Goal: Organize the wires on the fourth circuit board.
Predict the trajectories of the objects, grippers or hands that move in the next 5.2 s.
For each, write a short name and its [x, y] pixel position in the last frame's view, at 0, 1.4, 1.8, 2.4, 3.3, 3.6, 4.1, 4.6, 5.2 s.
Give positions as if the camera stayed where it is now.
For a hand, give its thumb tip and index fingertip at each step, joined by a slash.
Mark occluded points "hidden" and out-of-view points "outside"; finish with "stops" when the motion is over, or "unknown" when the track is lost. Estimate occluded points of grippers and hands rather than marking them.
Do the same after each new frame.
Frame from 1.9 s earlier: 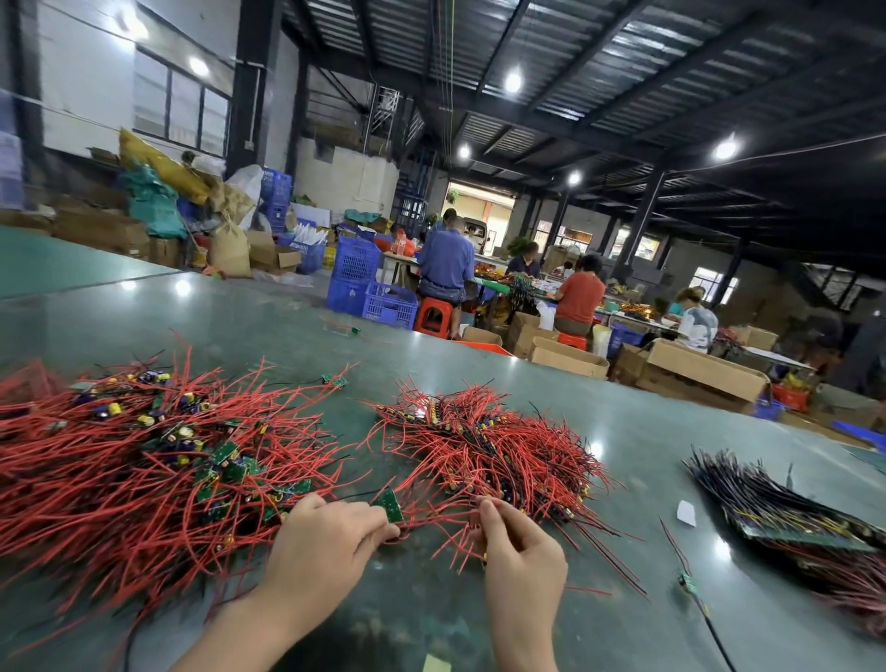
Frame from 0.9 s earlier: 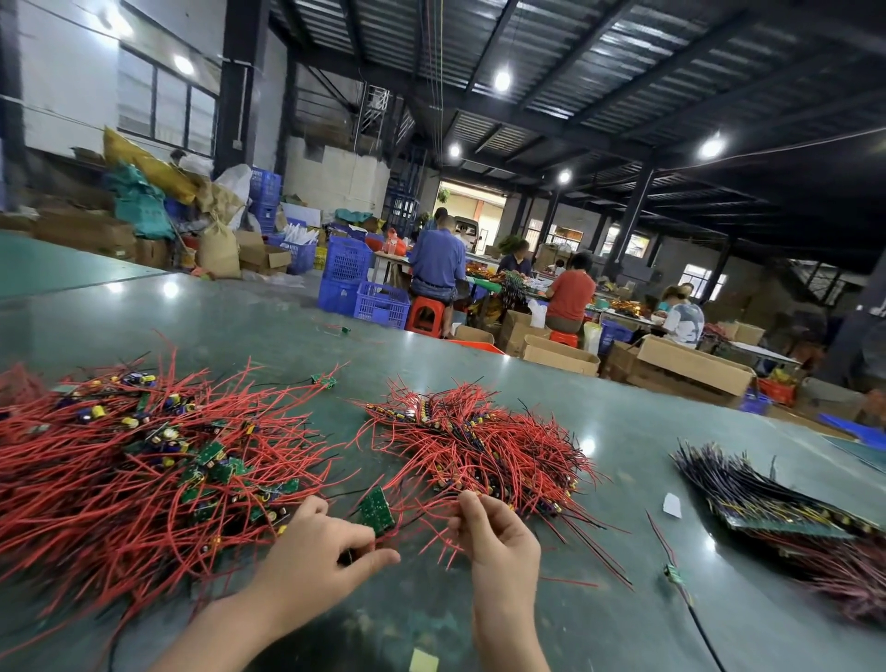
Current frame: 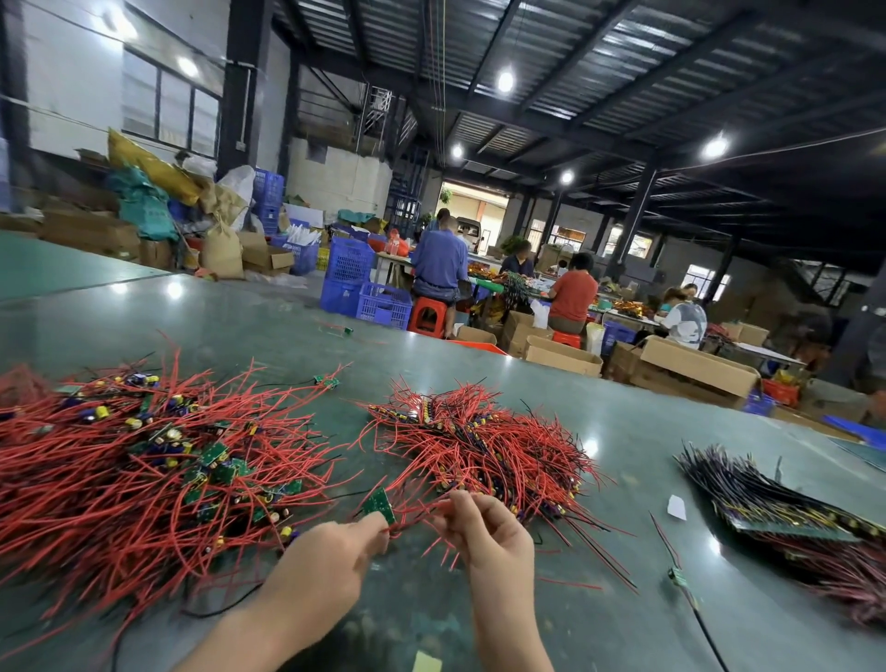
small green circuit board with red and black wires: [363, 546] [357, 546] [317, 499] [362, 504] [466, 521] [396, 573] [396, 544] [370, 545] [372, 558]
left hand: [377, 533]/[377, 545] [399, 517]/[361, 558] [319, 486]/[335, 448] [361, 487]/[370, 463] [380, 480]/[402, 491] [420, 549]/[428, 532] [409, 538]/[410, 548] [408, 531]/[397, 545] [418, 543]/[396, 543]
right hand: [452, 497]/[445, 503] [455, 496]/[456, 498] [422, 492]/[400, 534] [389, 529]/[370, 533] [454, 505]/[454, 484] [420, 519]/[420, 519] [424, 523]/[415, 516] [416, 515]/[406, 509] [419, 523]/[405, 520]

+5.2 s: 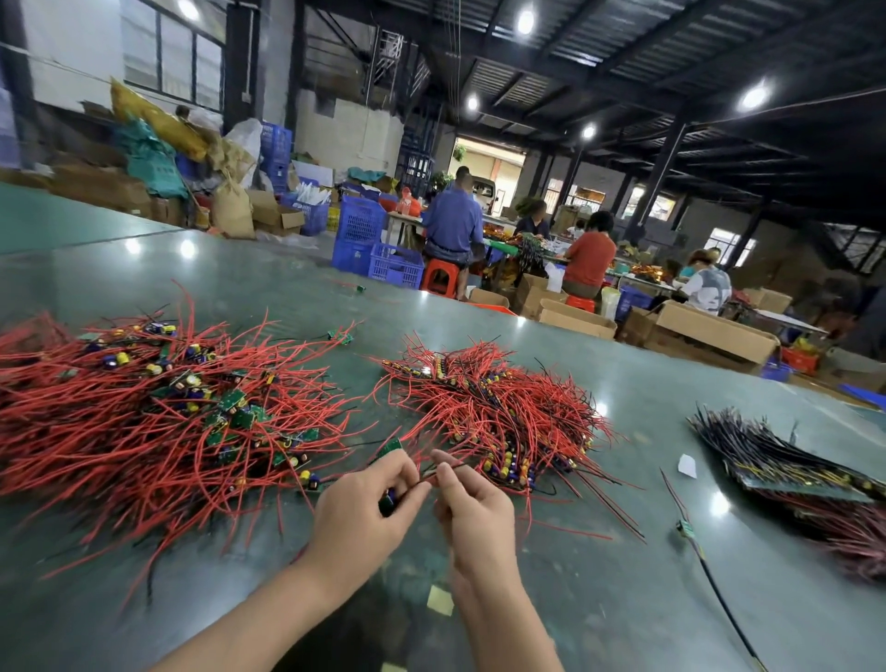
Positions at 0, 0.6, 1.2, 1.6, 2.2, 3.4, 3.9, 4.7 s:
small green circuit board with red and black wires: [389, 500] [390, 503] [380, 497] [377, 492] [378, 490] [321, 387] [253, 381] [253, 381]
left hand: [434, 486]/[412, 486] [436, 488]/[429, 486] [426, 490]/[424, 500] [428, 492]/[427, 503] [428, 491]/[426, 505] [351, 356]/[355, 342] [408, 492]/[404, 451] [425, 500]/[433, 470]
right hand: [435, 469]/[421, 465] [467, 455]/[458, 444] [482, 452]/[472, 443] [486, 449]/[481, 437] [492, 450]/[491, 441] [523, 457]/[503, 448] [523, 462]/[503, 453] [491, 482]/[483, 467]

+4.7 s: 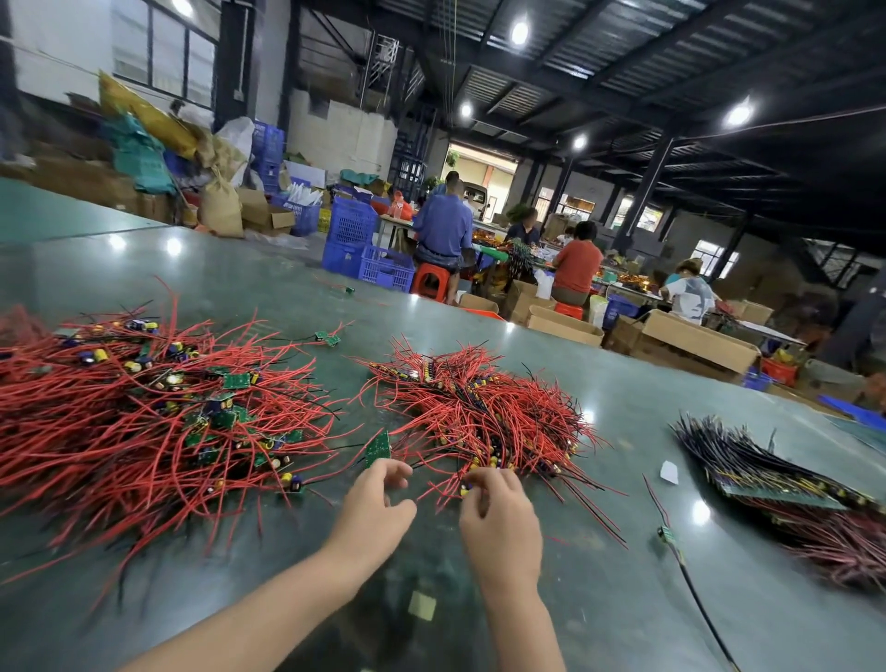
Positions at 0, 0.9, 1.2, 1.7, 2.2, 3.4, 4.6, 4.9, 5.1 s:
small green circuit board with red and black wires: [467, 492] [354, 467] [368, 474] [390, 485] [405, 500] [386, 511] [343, 491] stops
left hand: [408, 503]/[417, 473] [367, 474]/[396, 475] [373, 484]/[414, 469] [377, 507]/[426, 506] [405, 509]/[424, 515] [400, 492]/[418, 510] [382, 473]/[394, 494] [390, 471]/[394, 497] [388, 469]/[380, 506]
right hand: [475, 485]/[467, 470] [540, 444]/[497, 428] [403, 499]/[399, 445] [403, 477]/[388, 461] [404, 474]/[395, 468] [407, 478]/[401, 464] [416, 464]/[406, 463] [411, 456]/[400, 456] [434, 459]/[428, 453]

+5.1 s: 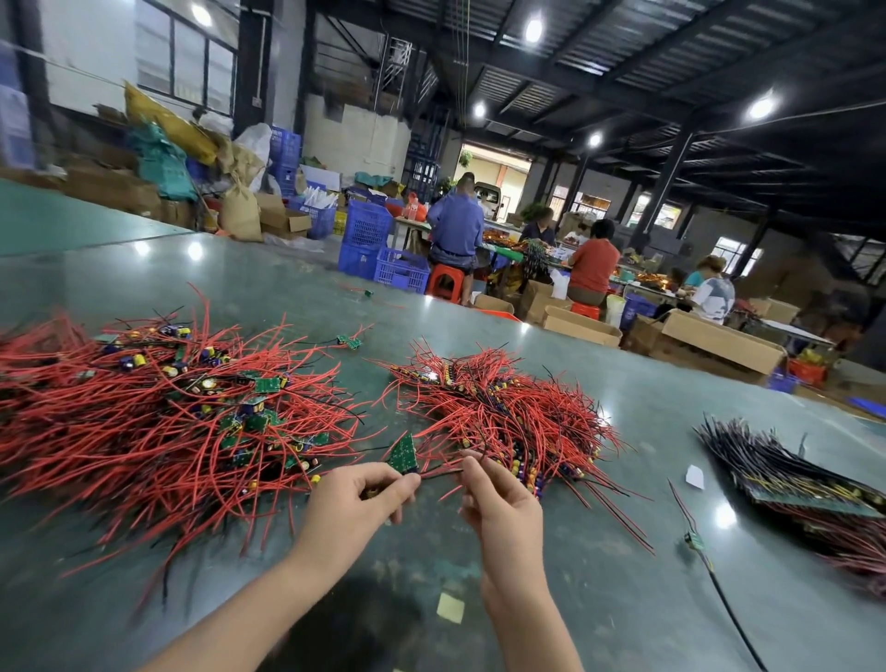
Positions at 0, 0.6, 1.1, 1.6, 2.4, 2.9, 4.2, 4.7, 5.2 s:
small green circuit board with red and black wires: [372, 490] [386, 511] [368, 491] [363, 500] [382, 489] [382, 445] [428, 518] [398, 505] [387, 508]
left hand: [418, 473]/[411, 509] [423, 493]/[406, 514] [417, 476]/[400, 496] [405, 482]/[380, 504] [414, 459]/[411, 496] [380, 442]/[374, 428] [438, 509]/[449, 512] [433, 491]/[437, 522] [433, 492]/[422, 528]
right hand: [462, 463]/[455, 457] [488, 468]/[479, 464] [491, 457]/[487, 451] [492, 462]/[484, 456] [516, 457]/[509, 443] [530, 460]/[494, 454] [429, 488]/[427, 489] [443, 473]/[436, 483] [462, 460]/[455, 473]

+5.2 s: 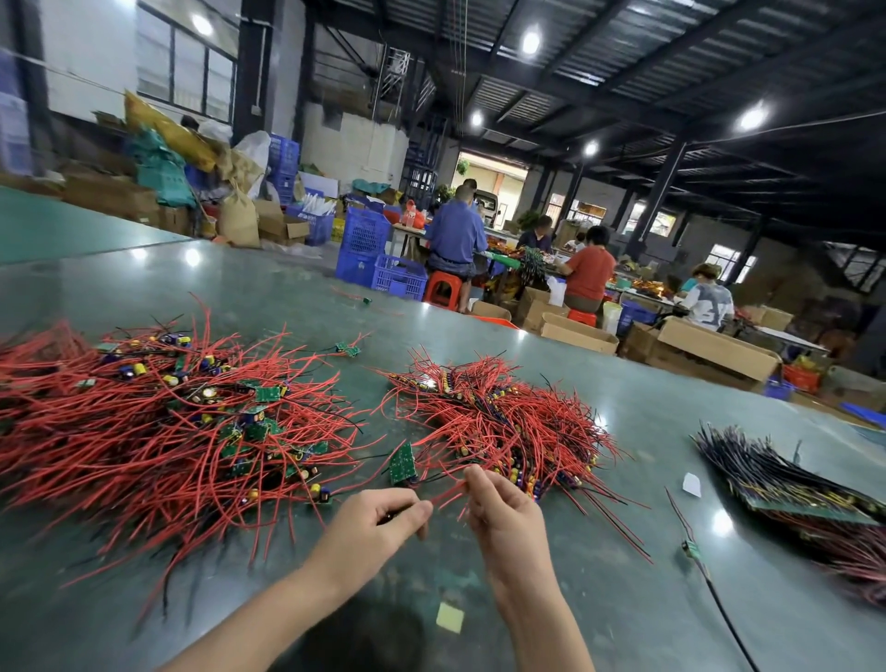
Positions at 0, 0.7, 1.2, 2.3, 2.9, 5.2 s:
small green circuit board with red and black wires: [388, 518] [380, 518] [319, 430] [255, 424] stops
strip of joined green circuit boards with wires: [401, 464] [401, 464] [401, 464] [397, 427] [424, 486] [426, 506]
left hand: [433, 502]/[422, 538] [424, 503]/[422, 526] [343, 405]/[336, 419] [414, 438]/[408, 434] [420, 506]/[419, 479] [413, 547]/[423, 505]
right hand: [462, 470]/[455, 482] [500, 467]/[499, 470] [528, 478]/[520, 481] [487, 495]/[473, 489] [437, 488]/[433, 494] [428, 498]/[425, 490]

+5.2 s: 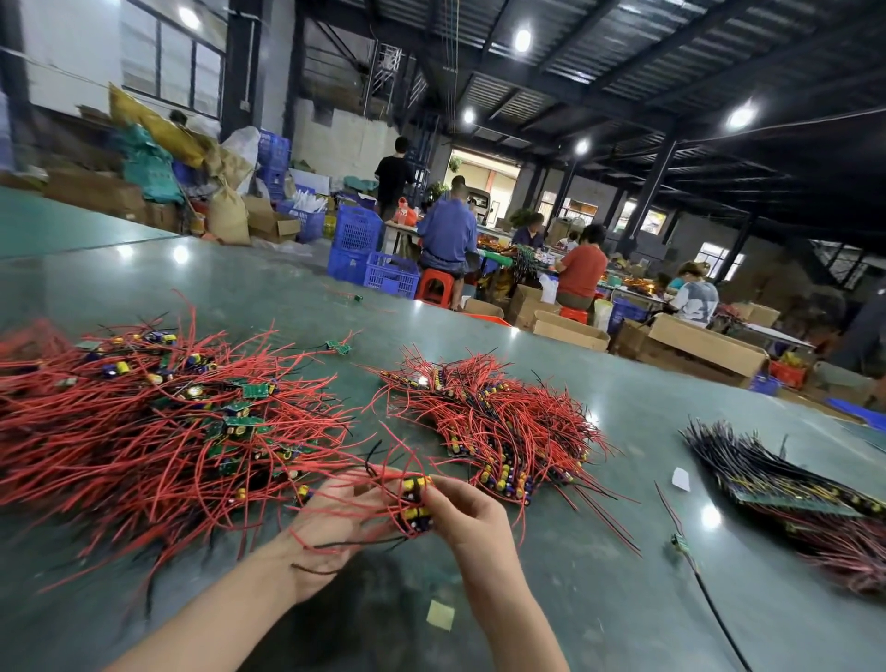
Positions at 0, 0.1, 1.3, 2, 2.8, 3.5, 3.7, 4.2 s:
strip of joined green circuit boards with wires: [414, 503] [414, 506] [443, 497] [514, 488] [411, 479] [407, 492] stops
short green circuit board segment with wires: hidden hidden [389, 501] [422, 469] stops
right hand: [418, 495]/[414, 487] [415, 497]/[410, 493] [440, 480]/[428, 481] [525, 467]/[514, 460] [415, 493]/[429, 459] [416, 504]/[421, 470] [414, 504]/[408, 485] [413, 501]/[410, 477]

